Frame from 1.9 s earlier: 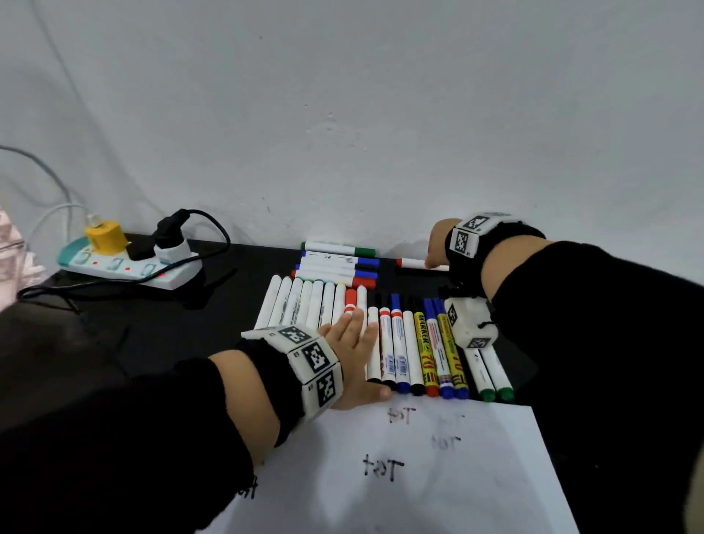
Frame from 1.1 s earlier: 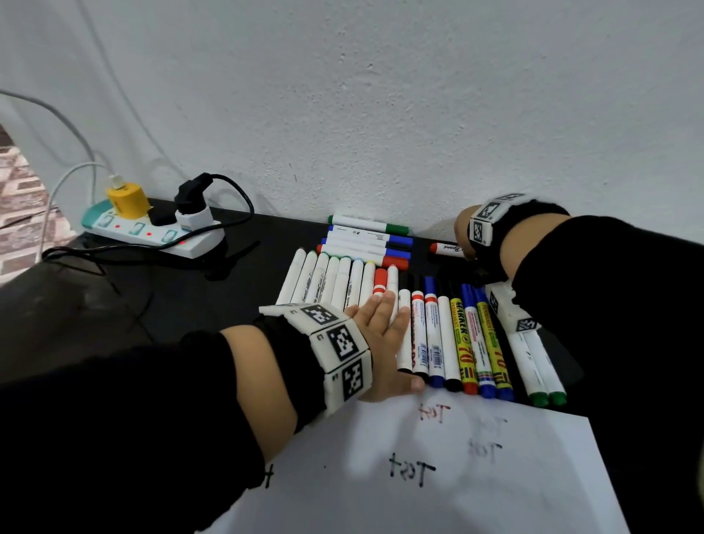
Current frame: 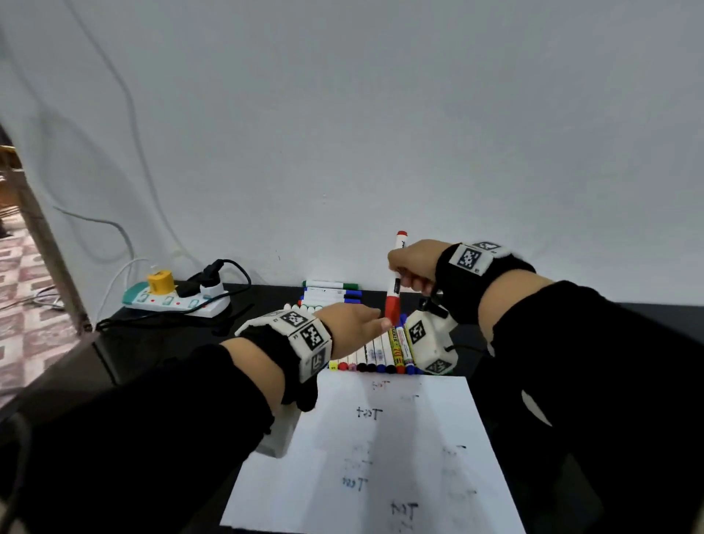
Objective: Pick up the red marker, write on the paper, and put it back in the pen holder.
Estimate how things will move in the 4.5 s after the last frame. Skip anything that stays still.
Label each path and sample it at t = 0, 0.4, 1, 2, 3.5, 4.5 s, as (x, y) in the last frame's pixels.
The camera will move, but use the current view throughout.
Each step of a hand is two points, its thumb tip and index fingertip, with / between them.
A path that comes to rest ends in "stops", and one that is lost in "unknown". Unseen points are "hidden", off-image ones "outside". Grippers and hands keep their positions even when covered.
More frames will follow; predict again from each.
white marker with red ends: (396, 277) (376, 283) (337, 327) (324, 319) (345, 308) (331, 388)
red marker cap: (393, 309) (363, 317) (307, 364) (294, 351) (217, 365) (234, 376)
left hand: (393, 318)/(382, 310) (371, 316)/(378, 342) (311, 348)/(320, 388) (296, 349)/(286, 382) (229, 343)/(209, 391) (240, 381)/(237, 375)
right hand: (393, 269)/(400, 276) (372, 272)/(376, 286) (325, 300)/(338, 329) (311, 305)/(320, 330) (328, 287)/(321, 317) (317, 374)/(316, 395)

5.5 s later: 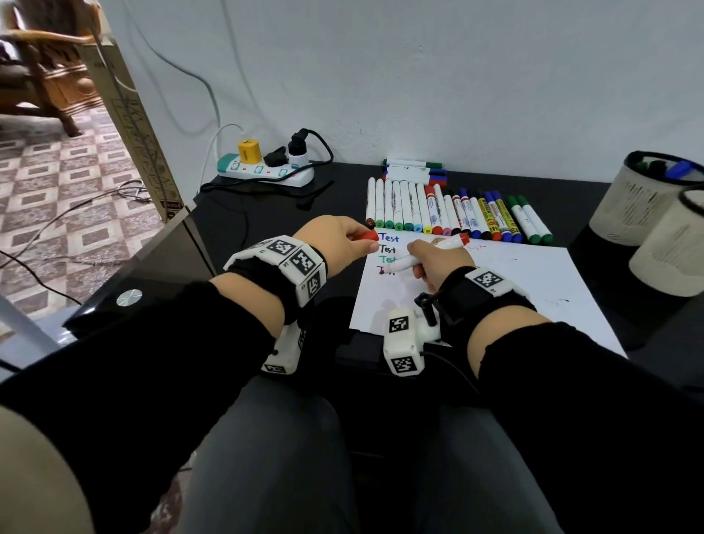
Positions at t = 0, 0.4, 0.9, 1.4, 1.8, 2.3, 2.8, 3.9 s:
white marker with red ends: (424, 255) (419, 256) (423, 257) (424, 259) (425, 258) (421, 262) (431, 257) (438, 258)
right hand: (408, 245)/(411, 267) (402, 245)/(410, 272) (408, 249)/(415, 271) (407, 250)/(417, 268) (408, 251)/(417, 271) (404, 254)/(414, 272) (400, 247)/(419, 263) (412, 256)/(431, 259)

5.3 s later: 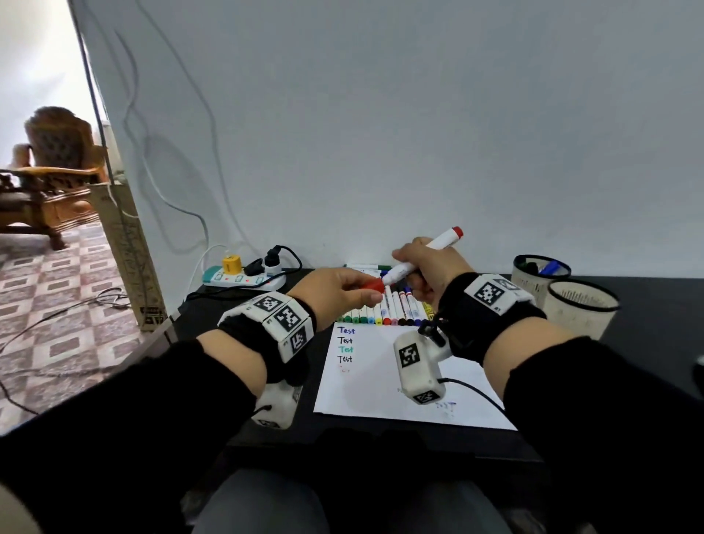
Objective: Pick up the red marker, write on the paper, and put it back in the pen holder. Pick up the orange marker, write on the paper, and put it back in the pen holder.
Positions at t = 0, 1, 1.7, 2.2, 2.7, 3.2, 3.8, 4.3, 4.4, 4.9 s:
white marker with red ends: (421, 254) (460, 244) (430, 251) (460, 294) (528, 331) (533, 347) (540, 346) (535, 345) (535, 345) hidden
red marker cap: (374, 286) (403, 262) (383, 267) (420, 291) (508, 316) (511, 332) (518, 332) hidden hidden hidden
left hand: (383, 294)/(384, 283) (397, 250)/(403, 271) (380, 266)/(377, 274) (421, 293)/(416, 286) (456, 364)/(432, 332) (456, 377)/(431, 339) (456, 377)/(430, 339) (423, 351)/(400, 314) (404, 349)/(384, 310) (333, 343)/(312, 305)
right hand: (394, 253)/(415, 259) (434, 238)/(442, 244) (409, 252)/(430, 264) (450, 305)/(456, 308) (511, 337)/(530, 350) (517, 357)/(541, 360) (522, 343)/(550, 352) (458, 294)/(479, 299) (434, 287)/(452, 290) (366, 277)/(380, 277)

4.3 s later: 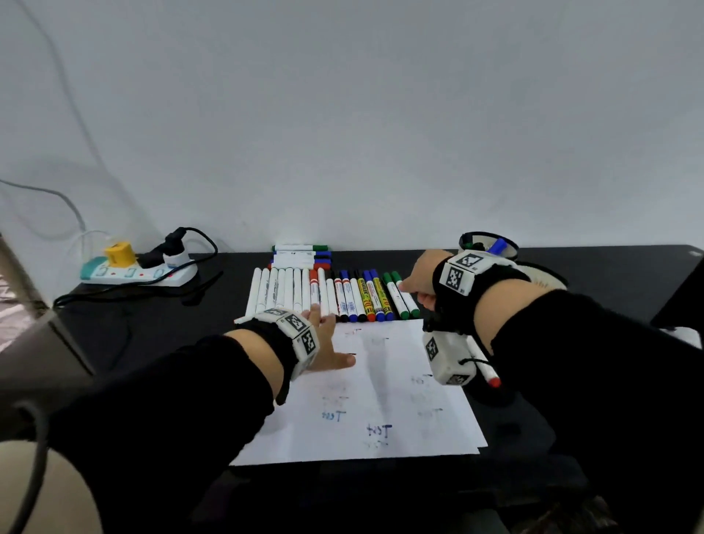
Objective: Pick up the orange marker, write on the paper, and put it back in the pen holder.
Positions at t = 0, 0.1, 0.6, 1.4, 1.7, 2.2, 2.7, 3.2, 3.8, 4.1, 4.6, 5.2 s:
white marker with red ends: (300, 265) (300, 265) (300, 265) (300, 265) (295, 267) (296, 266) (296, 259) (294, 249) (286, 213) (292, 228) (295, 225) (302, 233)
red marker cap: (321, 266) (321, 266) hidden hidden hidden hidden hidden (310, 265) (261, 250) (259, 267) (253, 264) (261, 270)
left hand: (353, 358)/(330, 310) (332, 357)/(310, 307) (249, 351)/(224, 302) (245, 356)/(222, 310) (247, 357)/(222, 311) (246, 357)/(223, 311) (247, 356)/(222, 311) (254, 322)/(221, 282) (259, 260)/(261, 270) (257, 276)/(265, 289) (258, 265)/(257, 289) (260, 271)/(248, 300)
right hand: (395, 284)/(419, 290) (369, 276)/(389, 279) (292, 263)/(310, 262) (305, 259)/(302, 251) (302, 260)/(300, 250) (302, 259)/(301, 250) (298, 257)/(304, 252) (279, 252)/(304, 258) (264, 203)/(264, 219) (267, 218)/(259, 243) (267, 220)/(265, 250) (285, 230)/(275, 260)

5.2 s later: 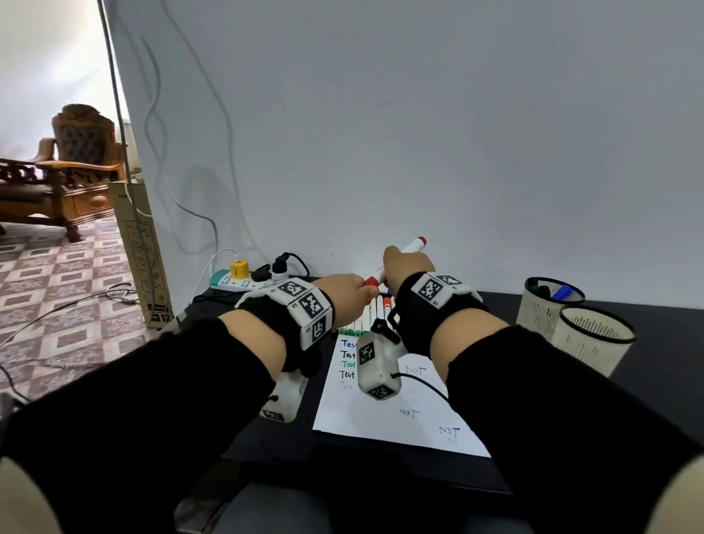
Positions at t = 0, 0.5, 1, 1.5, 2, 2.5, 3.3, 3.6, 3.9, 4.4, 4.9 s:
white marker with red ends: (396, 262) (401, 263) (420, 268) (401, 336) (383, 360) (376, 363) (378, 368) (380, 368) (381, 367) (387, 368) (394, 366)
red marker cap: (370, 284) (363, 289) (349, 302) (319, 322) (328, 329) (332, 331) (335, 333) stops
left hand: (375, 282)/(361, 304) (367, 290)/(350, 303) (354, 304)/(341, 313) (322, 327)/(322, 317) (328, 327)/(329, 325) (333, 329)/(334, 327) (335, 332)/(336, 330) stops
right hand: (393, 256)/(385, 276) (396, 253)/(403, 261) (407, 252)/(406, 277) (385, 329)/(384, 339) (367, 356)/(371, 372) (356, 352)/(364, 378) (363, 363)/(367, 382) (367, 363)/(370, 383) (367, 364)/(371, 382) (372, 364)/(377, 379) (377, 361)/(381, 372)

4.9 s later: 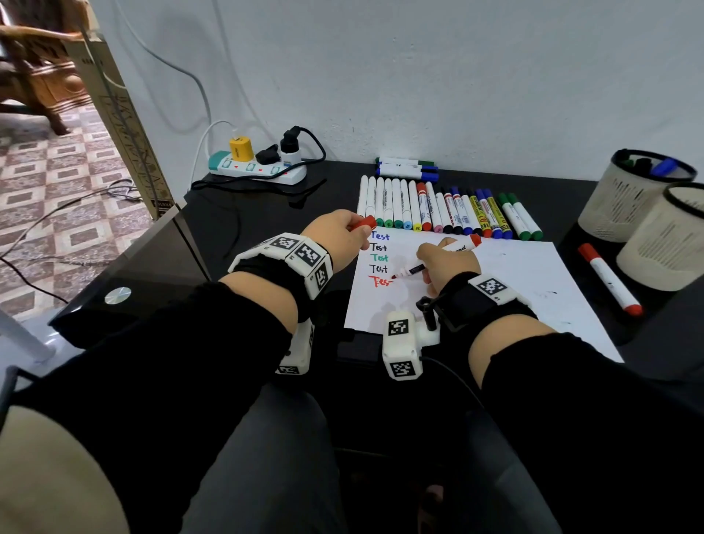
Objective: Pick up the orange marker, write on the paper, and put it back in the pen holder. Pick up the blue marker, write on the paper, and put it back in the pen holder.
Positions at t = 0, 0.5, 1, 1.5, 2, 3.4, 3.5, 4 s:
white marker with red ends: (438, 259) (440, 256) (499, 148) (539, 118) (581, 90) (687, 120) (680, 132) (660, 146)
red marker cap: (366, 224) (369, 227) (406, 188) (474, 154) (518, 125) outside outside (676, 121)
left hand: (367, 221)/(364, 220) (372, 228)/(368, 222) (413, 199)/(409, 185) (469, 159)/(480, 162) (514, 125)/(526, 128) (558, 272)/(559, 234) (553, 285)/(559, 242) (553, 307)/(545, 252)
right hand: (416, 253)/(420, 265) (419, 252)/(425, 265) (468, 144)/(495, 145) (500, 115)/(541, 117) (538, 99)/(568, 96) (702, 106)/(686, 107) (692, 119)/(679, 120) (665, 138)/(661, 143)

